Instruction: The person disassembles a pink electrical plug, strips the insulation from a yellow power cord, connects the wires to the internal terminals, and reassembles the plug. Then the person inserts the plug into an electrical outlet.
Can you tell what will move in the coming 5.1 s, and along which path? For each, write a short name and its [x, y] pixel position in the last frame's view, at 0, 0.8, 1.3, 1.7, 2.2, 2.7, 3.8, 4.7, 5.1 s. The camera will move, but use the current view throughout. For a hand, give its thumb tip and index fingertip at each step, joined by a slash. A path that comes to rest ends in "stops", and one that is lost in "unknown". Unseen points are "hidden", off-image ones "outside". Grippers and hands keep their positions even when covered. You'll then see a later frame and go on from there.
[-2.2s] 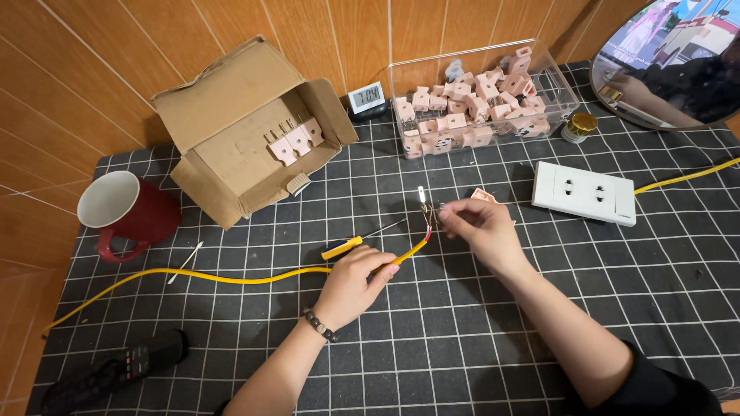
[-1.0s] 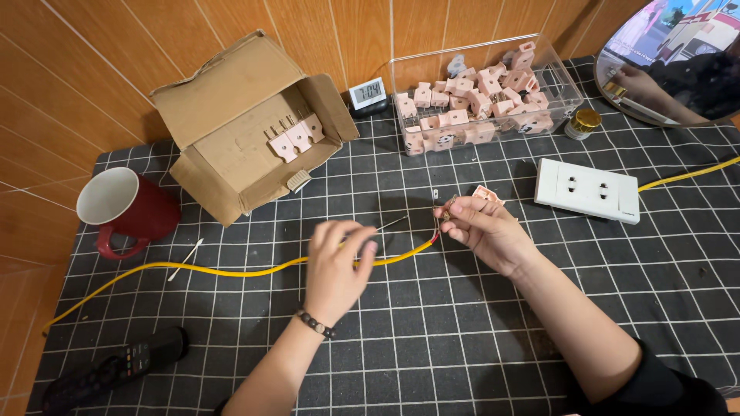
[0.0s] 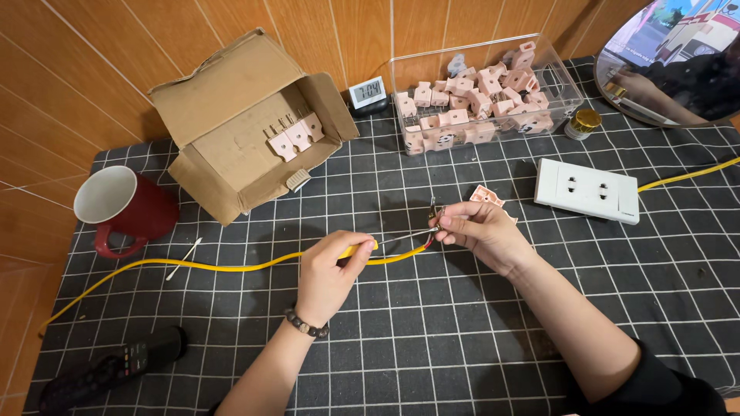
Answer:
yellow-handled screwdriver: [365, 245] [373, 241] [373, 246] [373, 247] [368, 235] [352, 236] stops
yellow power cord: [243, 269] [242, 267] [242, 265] [241, 265] [241, 267] [244, 280] [239, 280] [242, 291] [241, 289]
pink plug base half: [511, 218] [511, 218] [511, 218] [511, 218] [511, 218] hidden [500, 212] [454, 210] [448, 219]
left hand: [371, 242]/[373, 241] [372, 246]/[383, 236] [367, 245]/[371, 228] [369, 245]/[373, 231] [366, 238]/[369, 229] [396, 261]/[401, 254] [396, 262]/[401, 258] [399, 265]/[413, 252] [397, 263]/[411, 251]
right hand: [442, 221]/[437, 214] [438, 222]/[437, 214] [436, 224]/[435, 217] [435, 223]/[434, 218] [437, 219]/[436, 214] [450, 212]/[449, 208] [488, 212]/[495, 201] [442, 224]/[433, 203] [444, 228]/[430, 204]

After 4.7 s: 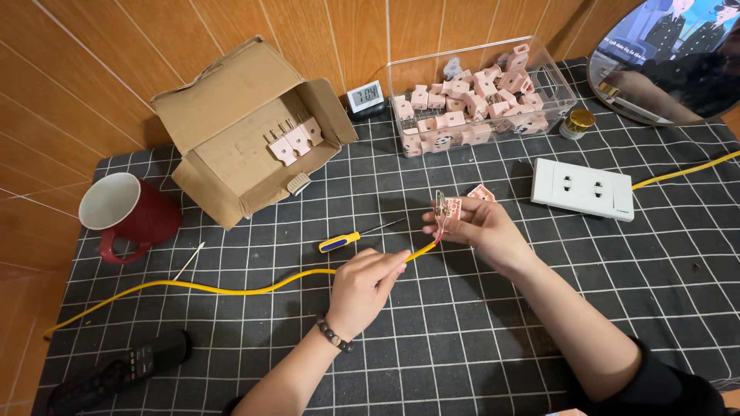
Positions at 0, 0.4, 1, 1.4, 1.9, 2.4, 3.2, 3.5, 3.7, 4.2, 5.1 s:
yellow power cord: [245, 292] [244, 291] [245, 292] [245, 298] [244, 296] [235, 306] [236, 307] [236, 309] [236, 310] [224, 302] [228, 285]
pink plug base half: [450, 209] [444, 218] [441, 223] [442, 224] [428, 236] [413, 271] [408, 276] [409, 273] [411, 272] [416, 272] [418, 248]
pink plug cover half: [481, 194] [481, 194] [481, 194] [481, 194] [481, 194] [481, 194] [481, 194] [481, 194] [481, 194] [481, 194] [439, 192]
left hand: [398, 265]/[412, 252] [397, 263]/[410, 250] [397, 266]/[410, 254] [403, 272]/[420, 260] [411, 276]/[417, 270] [398, 255]/[402, 240] [401, 257]/[404, 251] [400, 257]/[404, 250] [402, 258]/[402, 241] [465, 221]/[464, 208] [444, 213]/[448, 183]
right hand: [440, 223]/[430, 203] [441, 227]/[427, 204] [431, 224]/[426, 219] [438, 212]/[426, 207] [423, 229]/[411, 227] [403, 254]/[390, 256] [398, 270]/[389, 272] [392, 277]/[388, 279] [394, 271]/[395, 277] [406, 260]/[405, 260] [412, 236]/[406, 250]

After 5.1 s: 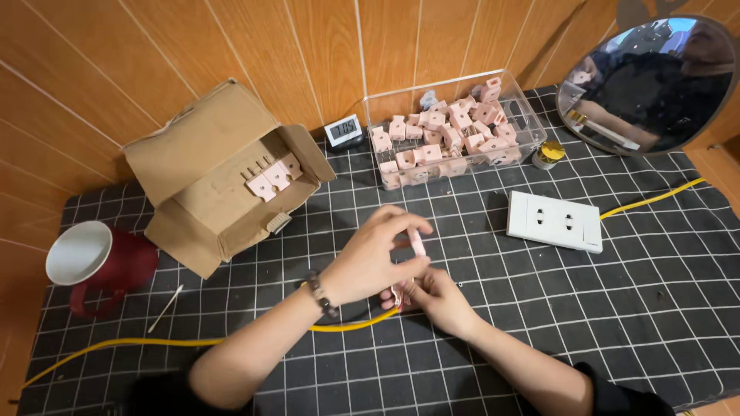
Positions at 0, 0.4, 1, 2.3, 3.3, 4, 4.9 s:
yellow power cord: [208, 342] [214, 351] [216, 357] stops
pink plug base half: [399, 294] [402, 294] [404, 300] [379, 288] [394, 298] [389, 289] [396, 293]
pink plug cover half: [416, 244] [398, 267] [403, 291] [378, 283] [394, 293] [389, 285] [396, 289]
small dark screw: [424, 256] [424, 256] [424, 256] hidden [424, 253] [393, 292] hidden
left hand: [422, 262]/[426, 231] [400, 282]/[398, 261] [404, 312]/[406, 290] [368, 279]/[379, 272] [391, 294]/[393, 282] stops
right hand: [393, 278]/[388, 290] [390, 279]/[387, 290] [397, 292]/[386, 285] [415, 272]/[409, 250] [426, 256]/[424, 251] [392, 298]/[392, 285] [393, 298]/[389, 278]

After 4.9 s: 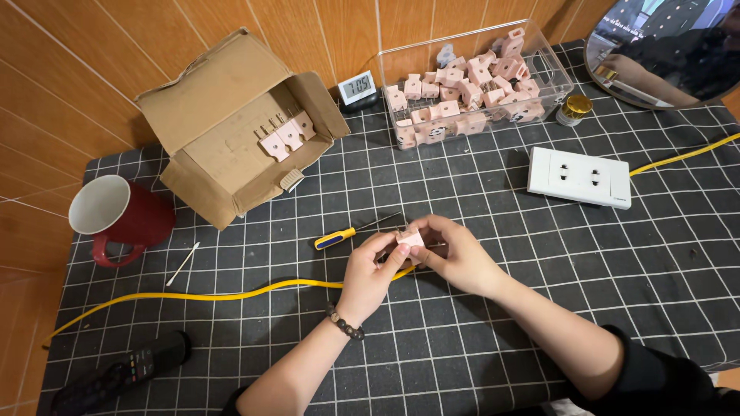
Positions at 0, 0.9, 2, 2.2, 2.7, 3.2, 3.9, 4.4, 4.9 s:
yellow-handled screwdriver: [347, 233] [347, 233] [347, 233] [347, 233] [347, 233] [347, 233] [356, 230] [346, 216] [382, 240]
yellow power cord: [236, 296] [235, 296] [235, 296] [235, 295] [235, 293] [235, 290] [239, 287] [241, 278] [242, 277]
pink plug base half: [410, 245] [407, 248] [419, 255] [419, 254] [408, 242] [410, 241] [428, 220] [440, 202] [439, 202]
pink plug cover half: [410, 242] [407, 243] [414, 254] [414, 253] [407, 239] [409, 239] [427, 218] [440, 198] [439, 198]
left hand: [406, 245]/[408, 233] [405, 241]/[409, 231] [406, 249]/[413, 236] [405, 248]/[413, 235] [399, 243]/[402, 232] [405, 244]/[403, 232] [363, 229]/[364, 214] [324, 218]/[338, 205] [387, 247]/[383, 233]
right hand: [408, 248]/[403, 230] [479, 241]/[479, 239] [413, 253]/[421, 234] [416, 252]/[422, 234] [407, 263]/[412, 227] [407, 259]/[416, 228] [419, 236]/[429, 208] [433, 208]/[445, 190] [433, 209]/[443, 190]

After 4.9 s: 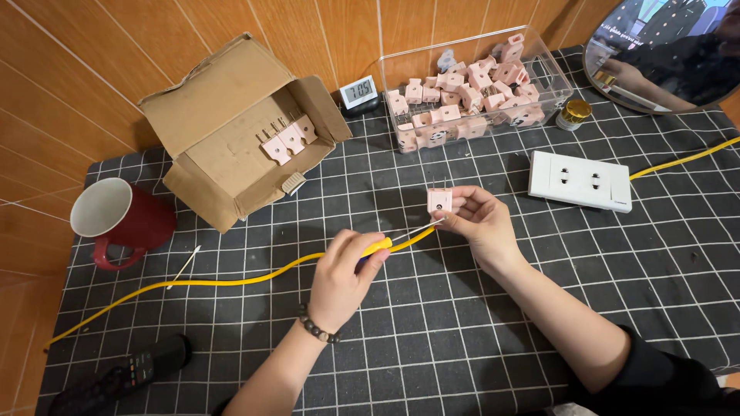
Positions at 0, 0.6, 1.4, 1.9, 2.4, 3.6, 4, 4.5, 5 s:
pink plug cover half: [439, 202] [435, 207] [432, 211] [431, 213] [429, 213] [428, 215] [427, 215] [434, 203] [432, 207]
left hand: [388, 251]/[384, 237] [386, 250]/[381, 241] [391, 254]/[401, 247] [385, 250]/[389, 232] [384, 253]/[384, 227] [383, 256]/[415, 251] [392, 257]/[403, 236] [378, 256]/[374, 239] [382, 257]/[384, 251]
right hand: [433, 213]/[444, 194] [426, 221]/[440, 199] [428, 224]/[442, 204] [426, 227]/[438, 208] [425, 228]/[438, 207] [424, 228]/[432, 212] [424, 229]/[433, 213] [434, 218]/[441, 198] [430, 224]/[431, 195]

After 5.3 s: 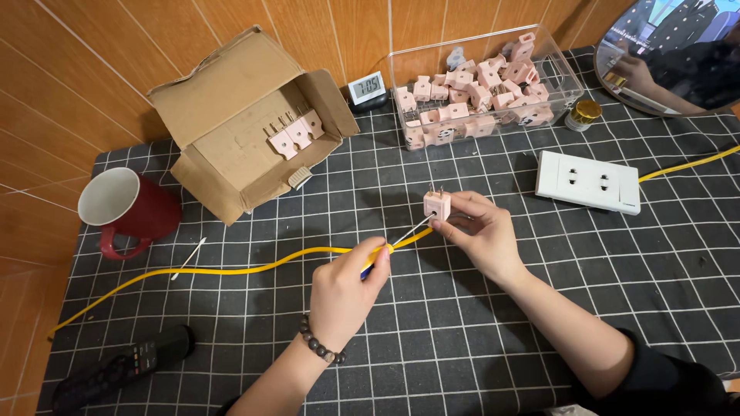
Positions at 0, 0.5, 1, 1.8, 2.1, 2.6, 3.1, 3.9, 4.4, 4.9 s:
yellow-handled screwdriver: [385, 250] [376, 242] [385, 237] [341, 223] stops
yellow power cord: [245, 272] [247, 268] [244, 272] [245, 297] [227, 276] [212, 281] [205, 283] [220, 294] stops
pink plug base half: [441, 207] [440, 203] [436, 213] [453, 239] [417, 266] [403, 261] [392, 248] [405, 249] stops
pink plug cover half: [436, 208] [434, 204] [431, 215] [453, 236] [417, 267] [403, 263] [392, 251] [405, 251] stops
white power outlet strip: [589, 183] [589, 183] [589, 183] [589, 183] [589, 183] [579, 182] [442, 247] [422, 255] stops
left hand: [386, 253]/[384, 243] [381, 246]/[386, 232] [370, 248]/[384, 237] [423, 279]/[427, 261] [417, 275]/[419, 243] [404, 264]/[398, 250] [398, 256]/[393, 233] [413, 256]/[406, 236] [412, 282]/[403, 221] [413, 279]/[395, 217]
right hand: [435, 226]/[435, 194] [432, 222]/[441, 191] [429, 229]/[434, 204] [449, 223]/[434, 225] [416, 243]/[418, 268] [552, 162]/[608, 144] [443, 290]/[448, 209] [424, 293]/[411, 227] [430, 286]/[418, 206] [428, 287]/[415, 207]

